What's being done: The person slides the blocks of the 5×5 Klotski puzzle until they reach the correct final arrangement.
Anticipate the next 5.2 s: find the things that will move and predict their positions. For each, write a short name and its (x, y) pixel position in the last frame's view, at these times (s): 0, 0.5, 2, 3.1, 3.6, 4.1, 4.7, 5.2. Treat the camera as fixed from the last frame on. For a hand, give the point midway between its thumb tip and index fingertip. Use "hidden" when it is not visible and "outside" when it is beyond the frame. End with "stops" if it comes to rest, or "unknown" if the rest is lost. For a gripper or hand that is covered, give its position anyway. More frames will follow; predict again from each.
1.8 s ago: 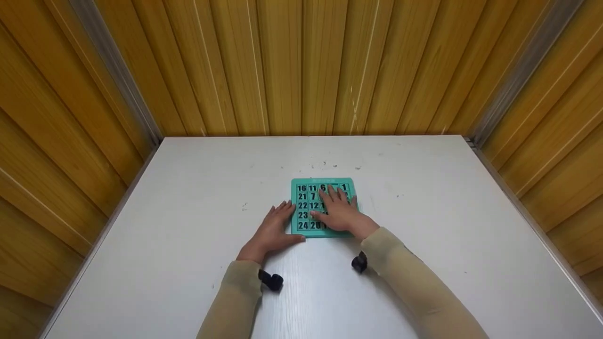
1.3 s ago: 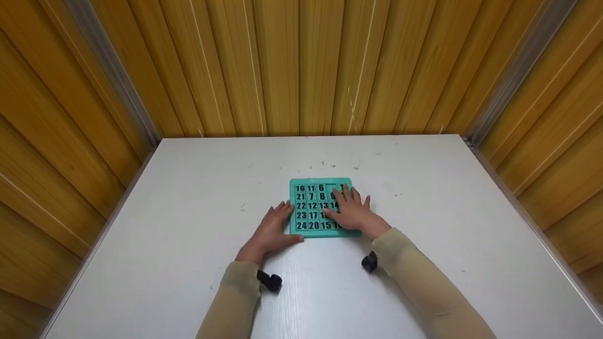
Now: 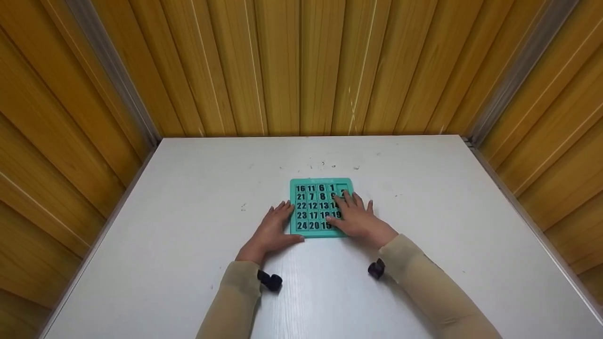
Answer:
right hand: (336, 209) (335, 203) (336, 214) (339, 227) (338, 225) (341, 242) (339, 233) (337, 241)

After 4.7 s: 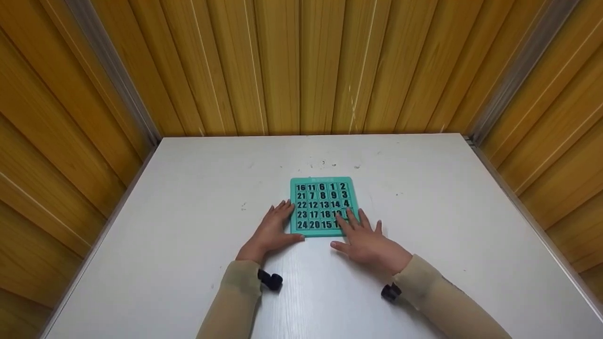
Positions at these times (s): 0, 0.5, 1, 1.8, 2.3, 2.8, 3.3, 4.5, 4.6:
teal number tile 10: (338, 224) (338, 225) (341, 224) (350, 224) stops
teal number tile 20: (315, 225) (315, 225) (315, 225) (315, 225) (315, 225) (315, 225) hidden (326, 224) (327, 225)
right hand: (340, 232) (337, 240) (337, 247) (336, 246) (327, 249) unknown

